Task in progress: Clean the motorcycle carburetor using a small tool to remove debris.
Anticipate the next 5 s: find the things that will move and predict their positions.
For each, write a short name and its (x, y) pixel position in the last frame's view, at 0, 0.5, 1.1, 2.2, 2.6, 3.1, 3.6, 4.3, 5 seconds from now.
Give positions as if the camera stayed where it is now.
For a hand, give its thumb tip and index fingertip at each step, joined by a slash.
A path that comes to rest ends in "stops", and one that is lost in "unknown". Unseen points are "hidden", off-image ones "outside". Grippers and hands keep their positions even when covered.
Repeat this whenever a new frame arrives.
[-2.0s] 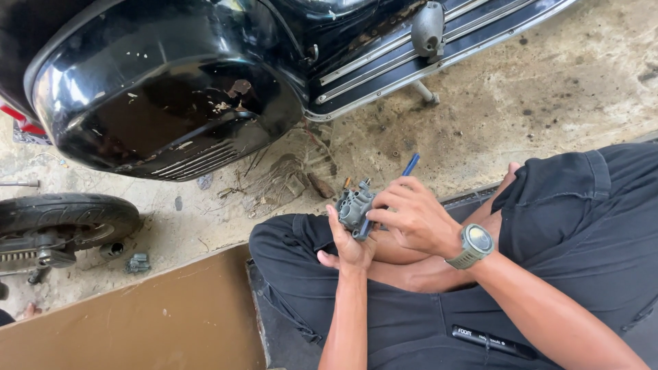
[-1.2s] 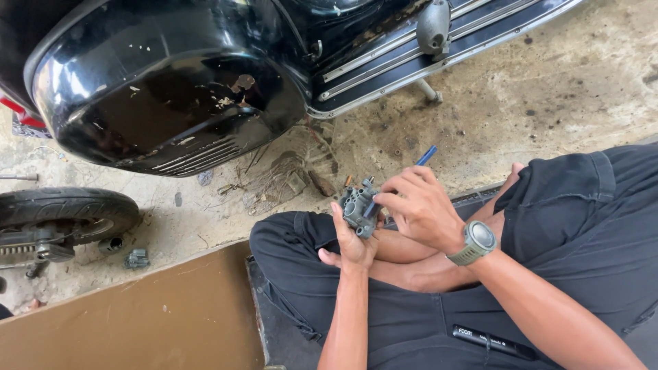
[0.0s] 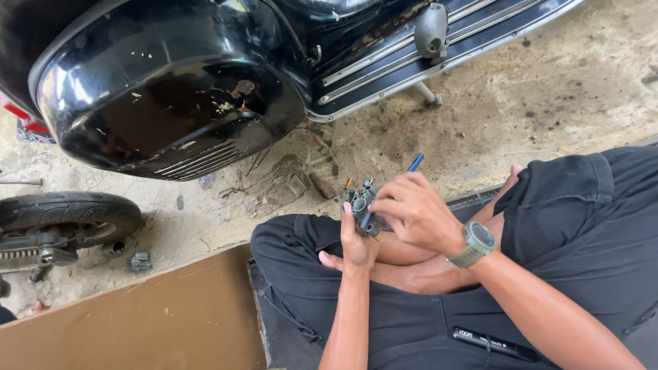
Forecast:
blue toothbrush: (393, 191) (416, 166) (398, 186) (399, 191) (400, 188) (401, 191) (406, 186) (405, 190) (411, 197)
right hand: (377, 210)/(375, 212) (396, 181)/(394, 181) (383, 199)/(379, 199) (384, 202)/(376, 202) (386, 197)/(380, 197) (383, 199)/(378, 200) (390, 186)/(382, 185) (389, 196)/(385, 194) (385, 207)/(388, 207)

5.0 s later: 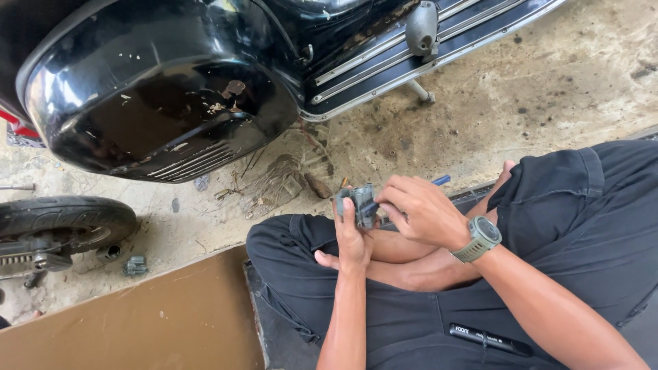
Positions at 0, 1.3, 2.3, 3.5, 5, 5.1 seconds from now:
blue toothbrush: (405, 195) (401, 193) (402, 186) (401, 206) (411, 179) (413, 174)
right hand: (380, 206)/(383, 206) (379, 206)/(380, 204) (381, 205)/(379, 207) (384, 212)/(383, 207) (385, 198)/(392, 197) (387, 193)/(393, 192)

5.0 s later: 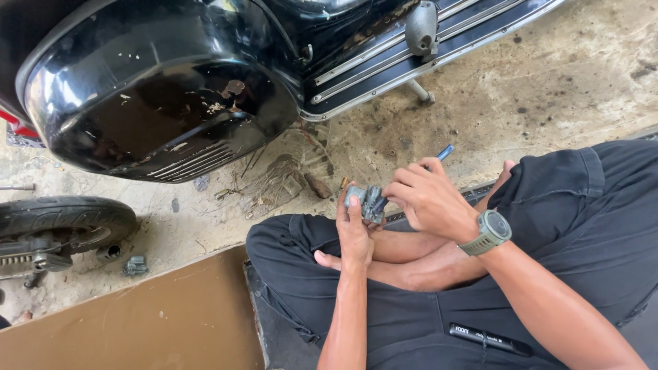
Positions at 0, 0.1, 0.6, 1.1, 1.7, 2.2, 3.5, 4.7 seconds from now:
gray metal carburetor: (365, 203) (365, 204) (365, 205) (363, 205) (361, 205) (361, 204) (356, 213) (366, 211)
blue toothbrush: (412, 179) (414, 173) (414, 186) (420, 190) (420, 191) (416, 195) (409, 202) (411, 194)
left hand: (351, 197)/(350, 183) (350, 197)/(350, 182) (350, 198)/(350, 183) (349, 196)/(352, 182) (345, 198)/(350, 184) (345, 198)/(349, 183) (317, 248)/(333, 200) (350, 210)/(347, 189)
right hand: (386, 198)/(393, 197) (388, 192)/(394, 192) (386, 204)/(391, 202) (391, 195)/(393, 192) (392, 196)/(392, 193) (390, 201)/(389, 196) (386, 211)/(382, 207) (388, 216)/(389, 215)

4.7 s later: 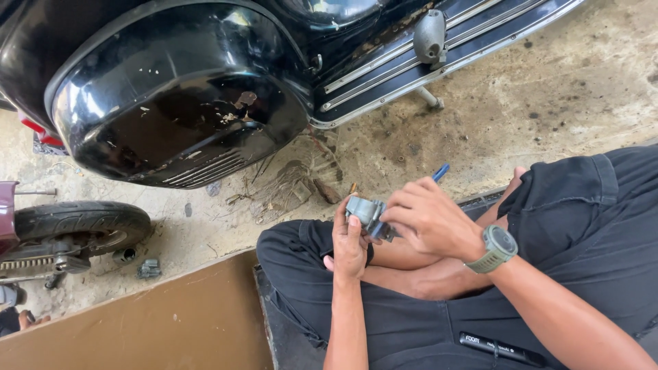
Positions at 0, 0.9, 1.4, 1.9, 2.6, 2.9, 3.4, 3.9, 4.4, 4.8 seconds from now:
gray metal carburetor: (367, 217) (366, 217) (369, 217) (368, 217) (369, 218) (368, 219) (364, 218) (358, 218) (356, 219) (353, 220)
blue toothbrush: (410, 200) (404, 202) (413, 192) (408, 202) (419, 196) (421, 193) (415, 205) (421, 202) (421, 209) (420, 214)
left hand: (351, 216)/(348, 195) (349, 215)/(351, 194) (352, 216)/(352, 195) (354, 217)/(352, 195) (353, 220)/(350, 197) (341, 233)/(345, 197) (357, 225)/(343, 198) (322, 253)/(338, 207) (323, 258)/(333, 211) (346, 235)/(331, 207)
right hand: (387, 223)/(388, 221) (383, 223)/(381, 226) (394, 213)/(390, 216) (388, 225)/(385, 225) (399, 215)/(400, 218) (403, 210)/(402, 216) (396, 226)/(394, 228) (395, 219)/(395, 218) (391, 222)/(394, 219) (387, 222)/(392, 220)

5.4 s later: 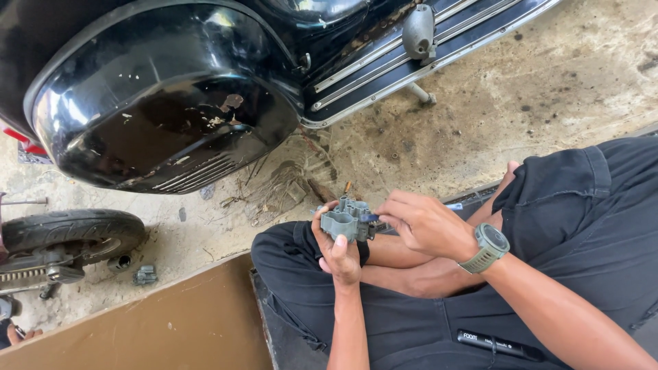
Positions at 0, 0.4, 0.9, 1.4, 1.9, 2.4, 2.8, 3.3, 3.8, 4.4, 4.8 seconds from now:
blue toothbrush: (411, 213) (411, 208) (407, 213) (395, 234) (390, 243) (390, 235) (394, 215) (405, 218) (402, 209) stops
left hand: (343, 236)/(324, 207) (342, 235)/(324, 207) (344, 231)/(324, 206) (358, 221)/(326, 210) (358, 221)/(327, 213) (363, 226)/(331, 218) (368, 226)/(335, 216) (361, 222)/(328, 211) (362, 210)/(330, 208) (340, 250)/(328, 209) (360, 231)/(327, 208)
right hand: (382, 217)/(384, 219) (382, 212)/(385, 214) (384, 211)/(383, 198) (379, 218)/(380, 218) (375, 225)/(378, 232) (375, 219)/(378, 220) (383, 193)/(381, 196) (381, 214)/(377, 204) (382, 209)/(387, 204) stops

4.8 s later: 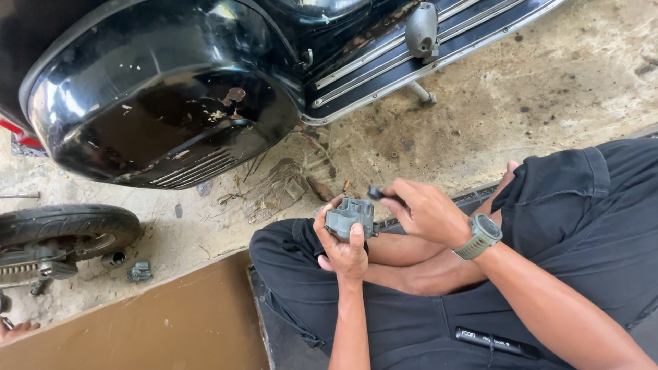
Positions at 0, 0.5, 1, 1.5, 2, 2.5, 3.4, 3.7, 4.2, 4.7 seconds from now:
blue toothbrush: (405, 203) (403, 212) (402, 215) (403, 213) (406, 200) (402, 186) (400, 176) (398, 173) (413, 159) (403, 172)
left hand: (361, 228)/(328, 205) (362, 226)/(323, 205) (342, 254)/(330, 208) (365, 220)/(328, 203) (367, 219)/(330, 202) (367, 216)/(330, 201) (362, 218)/(333, 199) (351, 225)/(333, 200) (357, 221)/(333, 199) (360, 222)/(334, 199)
right hand: (385, 204)/(386, 198) (380, 218)/(383, 210) (381, 217)/(383, 210) (380, 218)/(384, 210) (386, 197)/(389, 191) (384, 197)/(394, 197) (388, 200)/(391, 203) (393, 197)/(386, 203) (403, 179)/(399, 185) (393, 193)/(399, 200)

